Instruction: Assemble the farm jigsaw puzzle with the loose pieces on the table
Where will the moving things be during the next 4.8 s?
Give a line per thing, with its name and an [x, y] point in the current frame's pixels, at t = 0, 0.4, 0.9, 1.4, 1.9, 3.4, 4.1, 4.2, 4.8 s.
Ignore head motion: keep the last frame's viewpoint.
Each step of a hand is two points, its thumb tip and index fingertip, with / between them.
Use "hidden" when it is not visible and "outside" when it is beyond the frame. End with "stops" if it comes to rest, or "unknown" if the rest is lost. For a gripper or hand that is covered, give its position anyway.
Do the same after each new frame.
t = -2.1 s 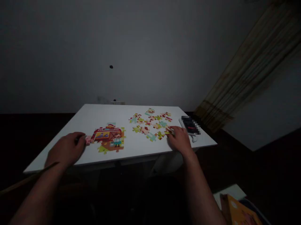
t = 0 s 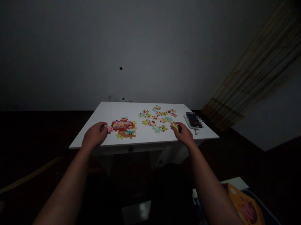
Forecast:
green and brown corner puzzle piece: [174, 126] [173, 125] [127, 138] [122, 135] [124, 134] [132, 130] stops
left hand: [106, 127]/[107, 125] [113, 128]/[117, 126] [125, 131]/[130, 127] [124, 127]/[129, 124] [130, 130]/[129, 124] [116, 121]/[119, 118] [116, 124]/[120, 119] stops
right hand: [173, 127]/[175, 124] [176, 126]/[176, 124] [136, 137]/[135, 133] [132, 135]/[131, 136] [133, 138]/[129, 135] unknown

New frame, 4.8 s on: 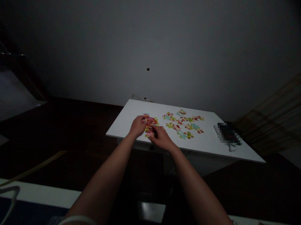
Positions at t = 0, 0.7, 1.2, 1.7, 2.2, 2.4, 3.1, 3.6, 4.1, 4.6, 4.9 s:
left hand: [144, 122]/[147, 118] [144, 122]/[147, 118] [144, 122]/[147, 118] [147, 125]/[150, 119] [150, 123]/[152, 120] [147, 121]/[149, 117] [143, 128]/[143, 125] [144, 128]/[144, 127] [135, 124]/[139, 120] [144, 127]/[145, 123] [144, 127]/[144, 123]
right hand: [150, 137]/[149, 126] [152, 129]/[153, 126] [151, 132]/[151, 129] [149, 134]/[149, 134] [149, 137]/[148, 134] [148, 142]/[148, 134] [146, 140]/[150, 130] stops

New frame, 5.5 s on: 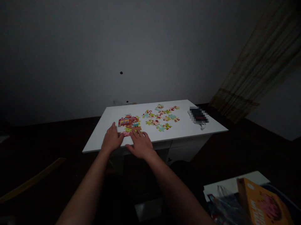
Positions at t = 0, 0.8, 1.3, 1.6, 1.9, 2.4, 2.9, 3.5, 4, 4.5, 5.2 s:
left hand: [122, 132]/[115, 123] [122, 132]/[121, 128] [122, 132]/[121, 129] [122, 133]/[122, 129] [122, 133]/[121, 129] [122, 133]/[122, 130] [122, 133]/[122, 130] stops
right hand: [126, 145]/[129, 133] [130, 141]/[130, 133] [162, 135]/[161, 131] [160, 142]/[160, 134] [162, 143]/[160, 134] stops

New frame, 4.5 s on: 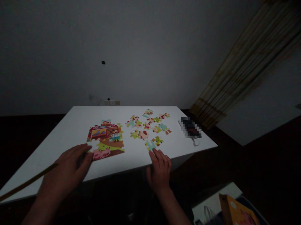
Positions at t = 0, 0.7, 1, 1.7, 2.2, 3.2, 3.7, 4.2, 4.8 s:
light blue and green puzzle piece: [162, 128] [162, 128] [162, 128] [167, 124] [169, 122] [166, 124] stops
right hand: [151, 166]/[150, 151] [152, 166]/[150, 153] [163, 155]/[160, 147] [167, 127]/[168, 121] [173, 123]/[171, 121] unknown

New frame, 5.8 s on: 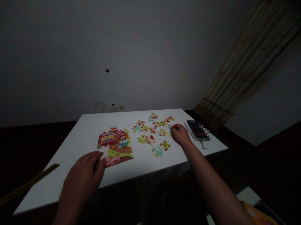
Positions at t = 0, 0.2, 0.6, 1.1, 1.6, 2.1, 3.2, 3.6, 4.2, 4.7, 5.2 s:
left hand: [103, 160]/[102, 155] [103, 160]/[102, 155] [104, 159]/[102, 155] [96, 160]/[91, 146] [96, 160]/[94, 148] [99, 159]/[96, 150] [99, 159]/[96, 153] stops
right hand: [173, 129]/[171, 129] [173, 129]/[172, 129] [173, 129]/[172, 129] [173, 130]/[172, 130] [173, 131]/[172, 131] [172, 131]/[172, 131] [158, 145]/[155, 144] [157, 145]/[154, 143] [156, 150]/[152, 146] [156, 148]/[153, 144] [158, 145]/[155, 145]

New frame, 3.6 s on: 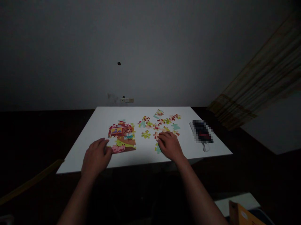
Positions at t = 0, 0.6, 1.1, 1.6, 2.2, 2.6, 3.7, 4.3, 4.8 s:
right hand: [159, 140]/[156, 138] [157, 144]/[154, 141] [157, 142]/[155, 139] [159, 141]/[157, 140] [164, 120]/[160, 117] [162, 116]/[158, 112] [167, 107]/[167, 107] [161, 114]/[163, 113] [159, 110]/[159, 108]

